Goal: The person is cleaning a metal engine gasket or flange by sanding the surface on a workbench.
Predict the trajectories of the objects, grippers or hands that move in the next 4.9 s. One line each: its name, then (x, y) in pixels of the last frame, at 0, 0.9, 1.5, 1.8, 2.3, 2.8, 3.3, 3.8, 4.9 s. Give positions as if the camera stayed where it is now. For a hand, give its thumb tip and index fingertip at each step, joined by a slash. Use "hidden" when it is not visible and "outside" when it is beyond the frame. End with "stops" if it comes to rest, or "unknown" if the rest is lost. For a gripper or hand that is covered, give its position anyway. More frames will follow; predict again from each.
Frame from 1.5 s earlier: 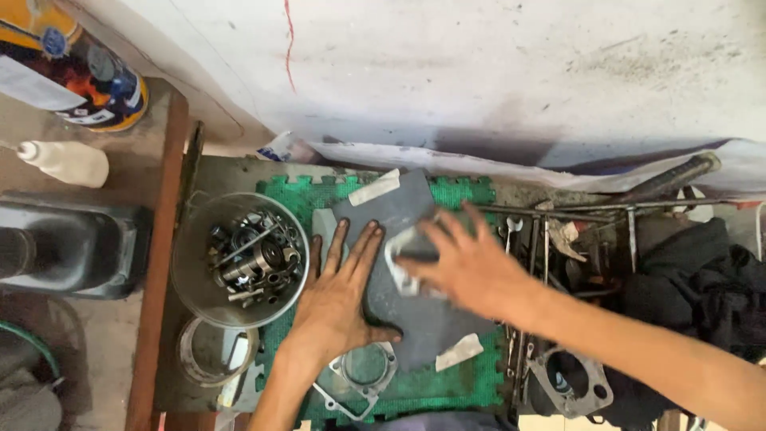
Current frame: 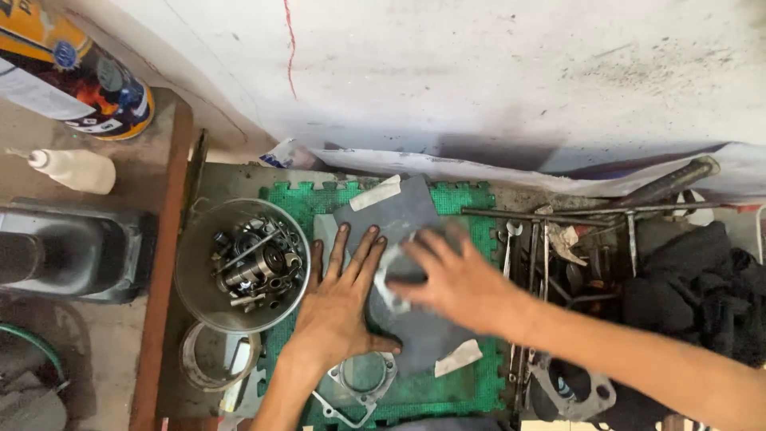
worn metal cylinder gasket: (405, 274) (406, 274) (407, 265) (404, 247) (408, 280) (412, 259) (412, 272) (408, 280) (410, 264)
gray sandpaper sheet with taped ends: (405, 275) (409, 275) (411, 272) (408, 259) (401, 259) (408, 260) stops
left hand: (393, 360)/(380, 236) (395, 356)/(372, 232) (396, 353)/(373, 230) (392, 331)/(370, 213) (388, 341)/(373, 217) (391, 337)/(376, 215) (390, 340)/(375, 217) stops
right hand: (424, 303)/(380, 284) (445, 290)/(381, 284) (437, 282)/(380, 273) (422, 281)/(381, 253) (445, 308)/(380, 310) (418, 297)/(391, 275) (421, 313)/(389, 275) (417, 316)/(386, 297) (424, 297)/(387, 266)

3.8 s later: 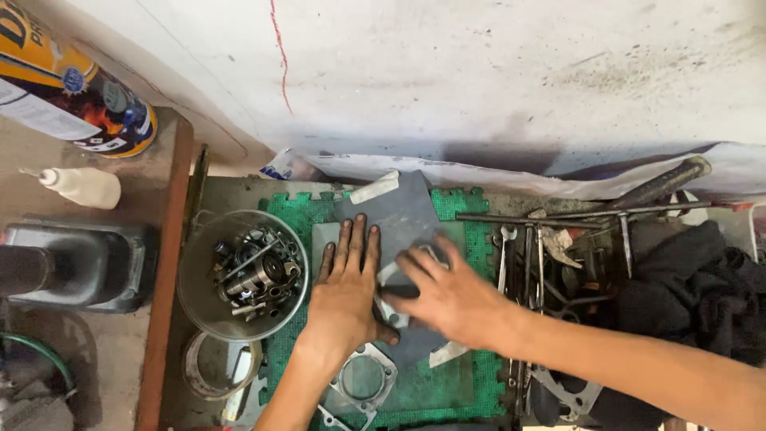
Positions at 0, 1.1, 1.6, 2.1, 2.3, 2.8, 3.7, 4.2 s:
worn metal cylinder gasket: (405, 285) (406, 269) (404, 285) (415, 261) (415, 261) (418, 263) (409, 288) (417, 289)
gray sandpaper sheet with taped ends: (400, 266) (402, 269) (401, 267) (411, 274) (411, 275) (410, 282) stops
left hand: (389, 345)/(371, 224) (392, 347)/(373, 227) (391, 345)/(373, 225) (405, 341)/(380, 227) (410, 300)/(381, 231) (403, 304)/(386, 226) (337, 312)/(384, 269) (361, 305)/(404, 303)
right hand: (414, 320)/(383, 302) (420, 301)/(383, 272) (449, 318)/(391, 316) (445, 275)/(434, 228) (442, 267)/(437, 211) (445, 243)/(435, 214) (491, 340)/(480, 328) (490, 312)/(483, 301)

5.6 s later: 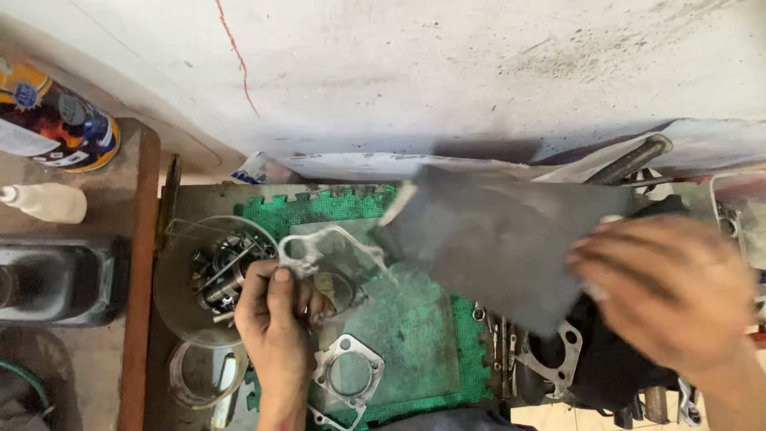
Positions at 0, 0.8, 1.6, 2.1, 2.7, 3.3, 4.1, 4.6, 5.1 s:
worn metal cylinder gasket: (333, 273) (373, 276) (280, 271) (342, 273) (397, 280) (384, 286) (328, 260) (295, 267) (376, 271)
gray sandpaper sheet with taped ends: (497, 245) (438, 366) (465, 251) (469, 229) (444, 343) (431, 347) (546, 211) (593, 200) (599, 205)
left hand: (282, 271)/(295, 277) (351, 303)/(338, 266) (245, 298)/(247, 270) (311, 278)/(316, 265) (359, 300)/(375, 277) (348, 301)/(368, 279) (311, 278)/(310, 256) (267, 278)/(277, 273) (320, 281)/(360, 251)
right hand: (587, 290)/(576, 270) (487, 346)/(475, 326) (580, 311)/(548, 295) (430, 283)/(393, 254) (441, 290)/(439, 262) (451, 288)/(448, 272) (552, 295)/(537, 276) (566, 294)/(563, 271) (506, 289)/(494, 251)

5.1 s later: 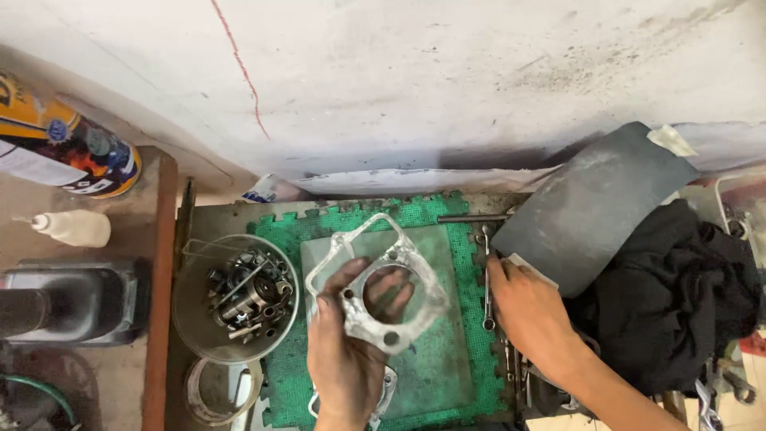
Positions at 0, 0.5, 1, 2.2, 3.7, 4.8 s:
worn metal cylinder gasket: (377, 285) (412, 317) (395, 310) (406, 310) (408, 312) (380, 320)
left hand: (321, 297)/(360, 265) (394, 289)/(399, 296) (354, 309)/(384, 286) (360, 339)/(371, 311) (355, 326)/(371, 299) (312, 310)/(384, 273)
right hand: (509, 298)/(495, 260) (494, 331)/(496, 328) (471, 324)/(477, 276) (411, 352)/(403, 342) (455, 300)/(466, 287) (398, 378)/(377, 358)

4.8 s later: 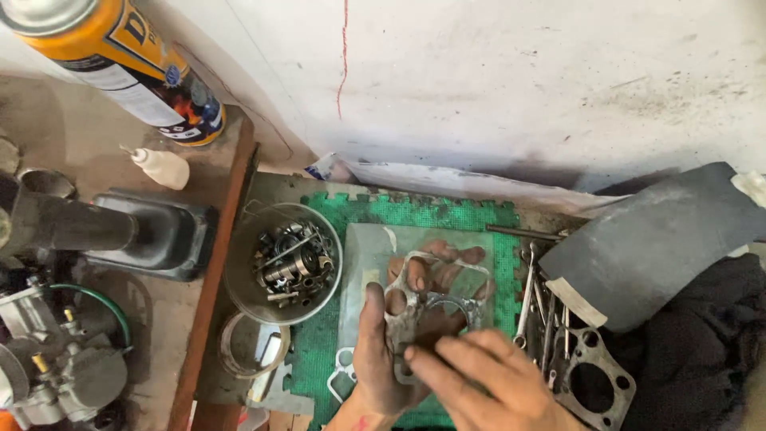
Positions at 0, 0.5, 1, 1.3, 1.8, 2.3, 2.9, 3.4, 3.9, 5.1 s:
worn metal cylinder gasket: (433, 305) (436, 311) (442, 311) (440, 312) (408, 313) (428, 290) (470, 285) (457, 291) (457, 309) (436, 288)
left hand: (369, 283)/(442, 261) (367, 291)/(430, 273) (369, 293)/(418, 290) (366, 298)/(414, 294) (323, 266)/(380, 276) (372, 290)/(418, 259) (415, 293)/(416, 273) (413, 296)/(404, 275) (422, 298)/(407, 278) (382, 271)/(374, 265)
right hand: (438, 365)/(425, 341) (433, 374)/(427, 357) (426, 382)/(421, 356) (429, 375)/(422, 351) (496, 357)/(501, 342) (476, 331)/(485, 311) (489, 306)/(498, 302) (487, 315)/(488, 307) (488, 325)/(489, 317) (573, 296)/(580, 282)

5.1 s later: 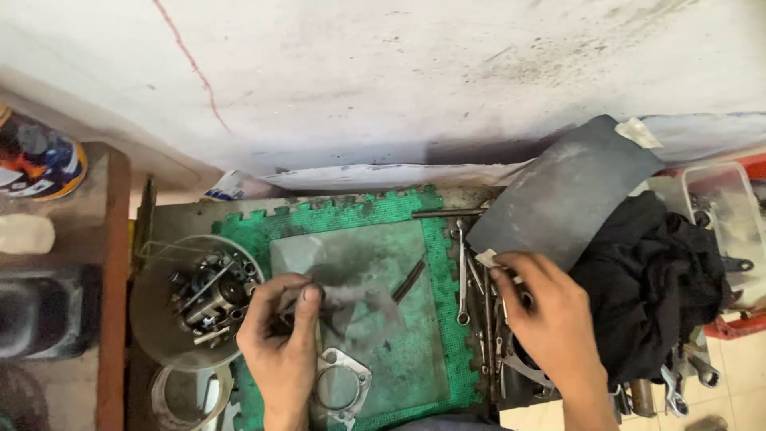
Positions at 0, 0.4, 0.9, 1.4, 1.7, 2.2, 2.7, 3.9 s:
worn metal cylinder gasket: (347, 309) (359, 323) (354, 277) (321, 270) (321, 270) (321, 270) (321, 270) (329, 278)
bright silver cylinder gasket: (341, 388) (341, 388) (335, 385) (325, 388) (293, 399) (347, 322) (362, 312) (396, 291)
left hand: (309, 291)/(300, 287) (328, 288)/(324, 288) (360, 420)/(350, 358) (346, 411)/(353, 371) (308, 389)/(302, 371) (300, 320)/(311, 327) (304, 333)/(313, 310) (328, 278)/(328, 269)
right hand: (501, 274)/(505, 259) (410, 340)/(402, 321) (416, 299)/(418, 280) (387, 287)/(388, 259) (387, 302)/(383, 283) (411, 322)/(406, 300) (427, 299)/(419, 284) (450, 277)/(452, 250)

